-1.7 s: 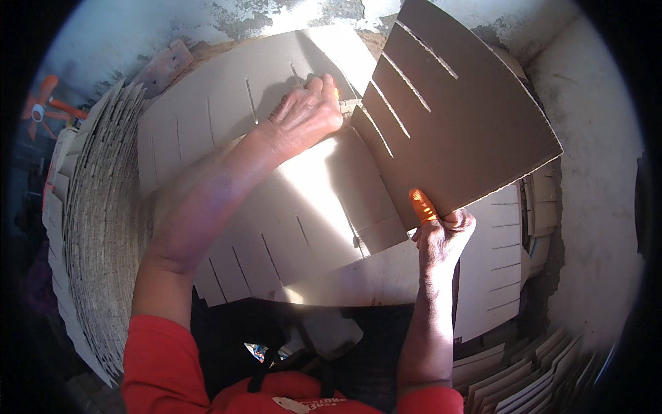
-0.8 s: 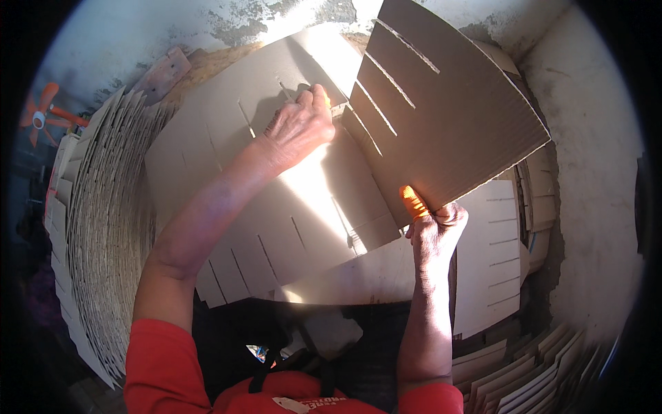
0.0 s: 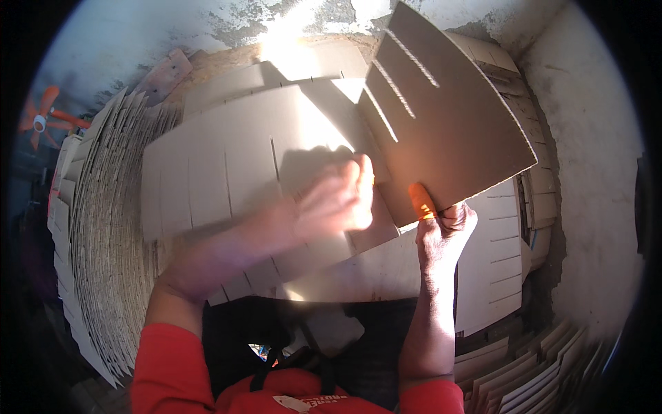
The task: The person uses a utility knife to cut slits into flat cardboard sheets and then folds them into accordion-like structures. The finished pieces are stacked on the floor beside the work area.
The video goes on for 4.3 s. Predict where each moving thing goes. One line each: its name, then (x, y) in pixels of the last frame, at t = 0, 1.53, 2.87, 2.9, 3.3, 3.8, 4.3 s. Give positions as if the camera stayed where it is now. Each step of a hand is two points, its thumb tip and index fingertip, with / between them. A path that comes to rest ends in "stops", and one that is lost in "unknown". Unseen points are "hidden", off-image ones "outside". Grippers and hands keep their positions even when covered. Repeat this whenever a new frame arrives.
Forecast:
brown slotted cardboard cross sheet: (443, 122) (442, 120) (350, 147) (346, 150) (368, 209) (348, 274) (246, 370)
slotted cardboard strip: (259, 166) (296, 190) (232, 240) (232, 240) hidden hidden hidden
slotted cardboard strip: (274, 72) (271, 78) (214, 160) (214, 166) (230, 244) (228, 268) (206, 289)
left hand: (347, 199)/(351, 184) (329, 69)/(324, 69) (345, 165)/(347, 145) (345, 164)/(348, 146) (341, 300)/(328, 275) (220, 332)/(190, 311) (202, 314)/(172, 300)
right hand: (416, 192)/(421, 195) (415, 193)/(421, 213) (430, 188)/(433, 161) (428, 188)/(434, 160) (427, 212)/(427, 187) (434, 201)/(429, 194) (424, 239)/(480, 213)

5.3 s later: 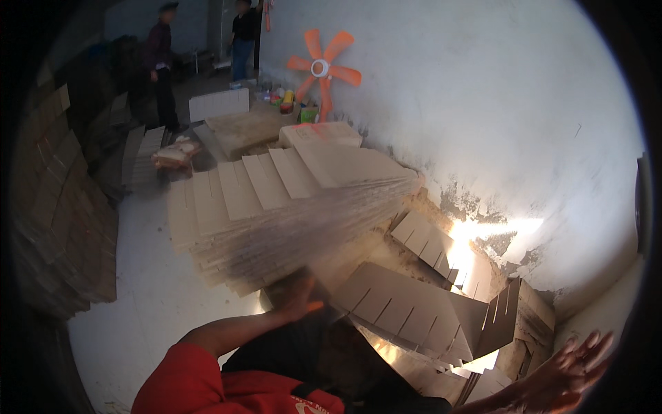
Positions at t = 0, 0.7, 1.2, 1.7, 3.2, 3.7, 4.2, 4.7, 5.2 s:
brown slotted cardboard cross sheet: (499, 321) (499, 321) (499, 321) (499, 321) (499, 321) (499, 321) (503, 316) (513, 323) (513, 325)
slotted cardboard strip: (409, 313) (409, 313) (409, 313) (409, 313) (409, 313) (409, 313) (409, 308) (415, 307) (424, 303)
left hand: (322, 304)/(313, 278) (323, 302)/(315, 278) (321, 303)/(311, 279) (320, 311)/(314, 287) (308, 299)/(311, 281) (305, 292)/(304, 273) (320, 294)/(311, 274) stops

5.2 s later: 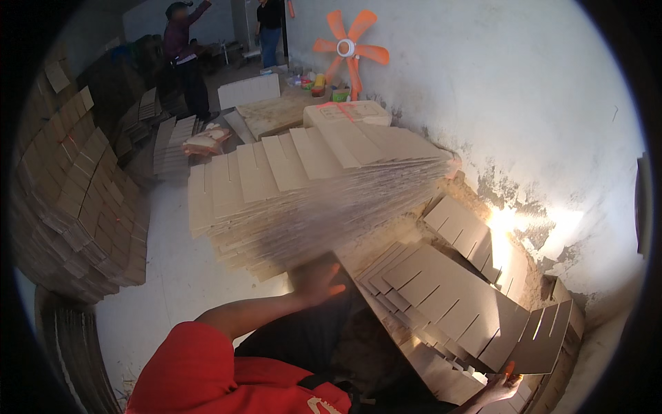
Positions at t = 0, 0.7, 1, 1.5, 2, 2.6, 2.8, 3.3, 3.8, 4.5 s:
left hand: (341, 288)/(336, 265) (343, 289)/(337, 267) (343, 289)/(336, 266) (343, 290)/(337, 267) (343, 290)/(337, 267) (343, 289)/(337, 267) (344, 289)/(337, 267) (362, 326)/(370, 309) (377, 317)/(385, 300) (333, 303)/(330, 271)
right hand: (506, 376)/(519, 364) (518, 361)/(516, 367) (517, 362)/(514, 366) (518, 361)/(516, 365) (520, 357)/(517, 363) (519, 360)/(523, 361) (519, 361)/(522, 360) (518, 360)/(518, 362) (513, 356)/(501, 373) (502, 378)/(526, 381)

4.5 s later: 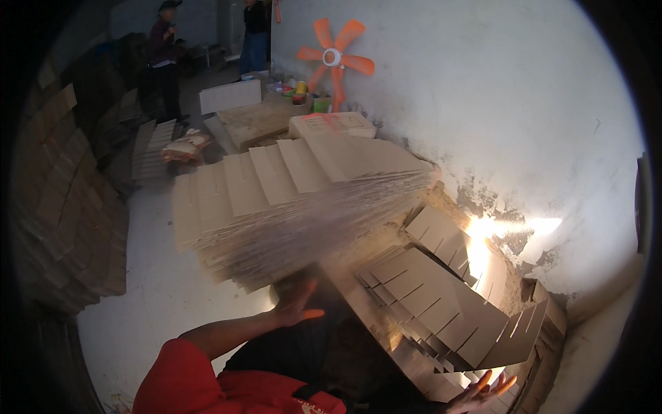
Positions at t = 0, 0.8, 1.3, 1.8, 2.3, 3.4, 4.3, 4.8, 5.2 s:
right hand: (490, 375)/(514, 376) (496, 401)/(498, 400) (573, 390)/(581, 383) (487, 402)/(483, 394) (479, 378)/(470, 378) (472, 372)/(466, 377) (472, 368)/(467, 374) (473, 372)/(468, 378) (473, 373)/(468, 380)

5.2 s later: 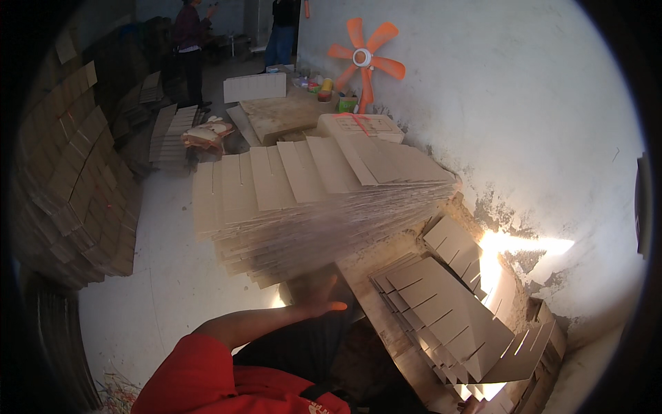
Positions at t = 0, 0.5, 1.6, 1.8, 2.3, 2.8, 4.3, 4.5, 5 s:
right hand: (471, 388)/(466, 394) (470, 390)/(465, 396) (472, 390)/(473, 393) (472, 389)/(474, 393) (488, 389)/(493, 393) (495, 388)/(513, 391) (498, 366)/(500, 369) (498, 372)/(495, 376) (498, 374)/(487, 396)

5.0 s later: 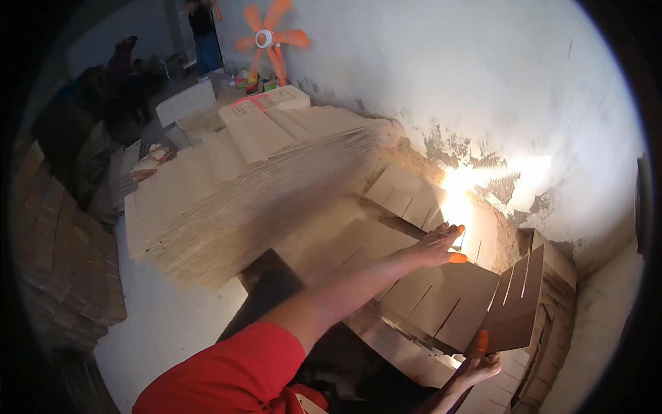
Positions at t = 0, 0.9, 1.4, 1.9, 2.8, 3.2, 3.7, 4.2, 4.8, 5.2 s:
brown slotted cardboard cross sheet: (514, 305) (509, 324) (505, 330) (502, 320) (505, 320) (502, 315) (519, 314) (513, 324) (512, 332) (512, 333)
slotted cardboard strip: (414, 285) (420, 294) (424, 301) (423, 295) (420, 298) (413, 302) hidden hidden hidden hidden
slotted cardboard strip: (426, 205) (426, 205) (431, 216) (440, 202) (459, 234) (458, 229) (411, 257) (429, 287) (444, 282) (446, 283)
left hand: (464, 258)/(461, 230) (449, 243)/(454, 221) (453, 241)/(454, 238) (467, 216)/(467, 217) (474, 270)/(473, 269) (477, 279)/(480, 277) (469, 329)/(474, 328) (470, 240)/(467, 223) (429, 230)/(434, 222) (440, 237)/(446, 223)
right hand: (487, 330)/(482, 359) (477, 346)/(474, 356) (473, 354)/(471, 360) (471, 344)/(475, 348) (475, 343)/(476, 349) (476, 339)/(477, 345) (505, 357)/(510, 345) (497, 352)/(498, 356) (493, 360)/(497, 360) (493, 358)/(498, 358)

